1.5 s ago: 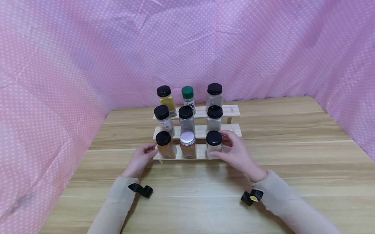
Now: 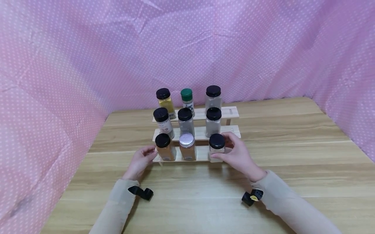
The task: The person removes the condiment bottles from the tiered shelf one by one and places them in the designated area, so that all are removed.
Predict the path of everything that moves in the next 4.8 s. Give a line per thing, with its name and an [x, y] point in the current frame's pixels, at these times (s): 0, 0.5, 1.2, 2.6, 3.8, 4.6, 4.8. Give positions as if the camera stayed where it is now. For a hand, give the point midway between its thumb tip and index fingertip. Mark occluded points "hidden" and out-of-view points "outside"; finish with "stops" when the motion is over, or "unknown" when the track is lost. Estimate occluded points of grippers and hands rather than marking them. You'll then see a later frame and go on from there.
black-lidded jar of off-white powder: [217, 148] [224, 147] [241, 145] [256, 132] [252, 124] stops
right hand: [214, 147] [222, 146] [240, 144] [256, 130] [254, 121] stops

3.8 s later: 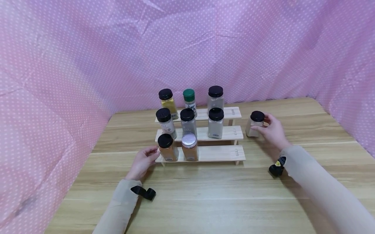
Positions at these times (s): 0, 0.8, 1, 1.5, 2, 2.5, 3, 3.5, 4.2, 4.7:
right hand: [256, 121] [256, 120] [256, 119] [258, 117] [263, 115] [258, 121] [246, 130] [235, 138] [217, 142] [211, 144]

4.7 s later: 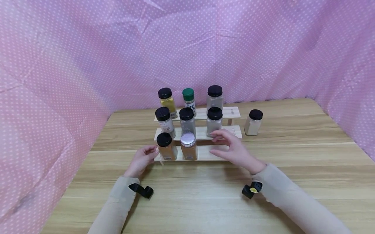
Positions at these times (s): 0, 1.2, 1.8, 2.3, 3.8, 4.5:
silver-lidded jar of brown spice: [189, 147] [189, 147] [189, 146] [188, 147] [189, 148] [197, 148]
right hand: [210, 144] [192, 146] [189, 146] [188, 146] [188, 148] [196, 148]

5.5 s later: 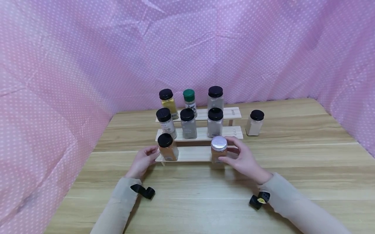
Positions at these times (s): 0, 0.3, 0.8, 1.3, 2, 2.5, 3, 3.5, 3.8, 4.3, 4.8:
silver-lidded jar of brown spice: [219, 150] [228, 148] [244, 144] [259, 139] [274, 133] [277, 129] [276, 125] stops
right hand: [219, 149] [229, 147] [245, 143] [262, 139] [279, 132] [282, 127] [282, 124] stops

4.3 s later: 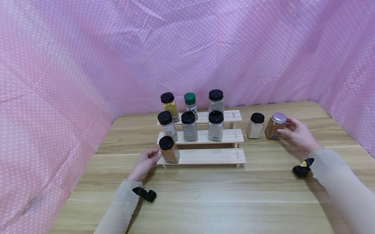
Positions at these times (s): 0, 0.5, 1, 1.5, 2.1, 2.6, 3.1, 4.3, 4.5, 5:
right hand: [281, 124] [281, 124] [287, 121] [291, 130] [277, 137] [258, 139] [227, 146] [176, 149] [174, 150] [170, 151]

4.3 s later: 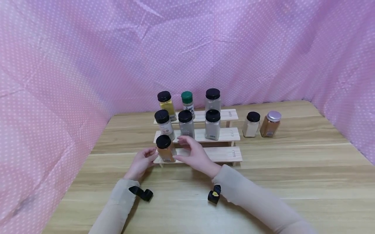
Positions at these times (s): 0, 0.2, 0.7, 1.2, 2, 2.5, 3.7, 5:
black-lidded jar of orange-brown spice: [166, 149] [166, 149] [166, 149] [166, 148] [166, 149] [168, 152] [206, 154] [253, 145]
right hand: [174, 148] [171, 149] [167, 149] [166, 149] [166, 150] [167, 152] [207, 153] [256, 145]

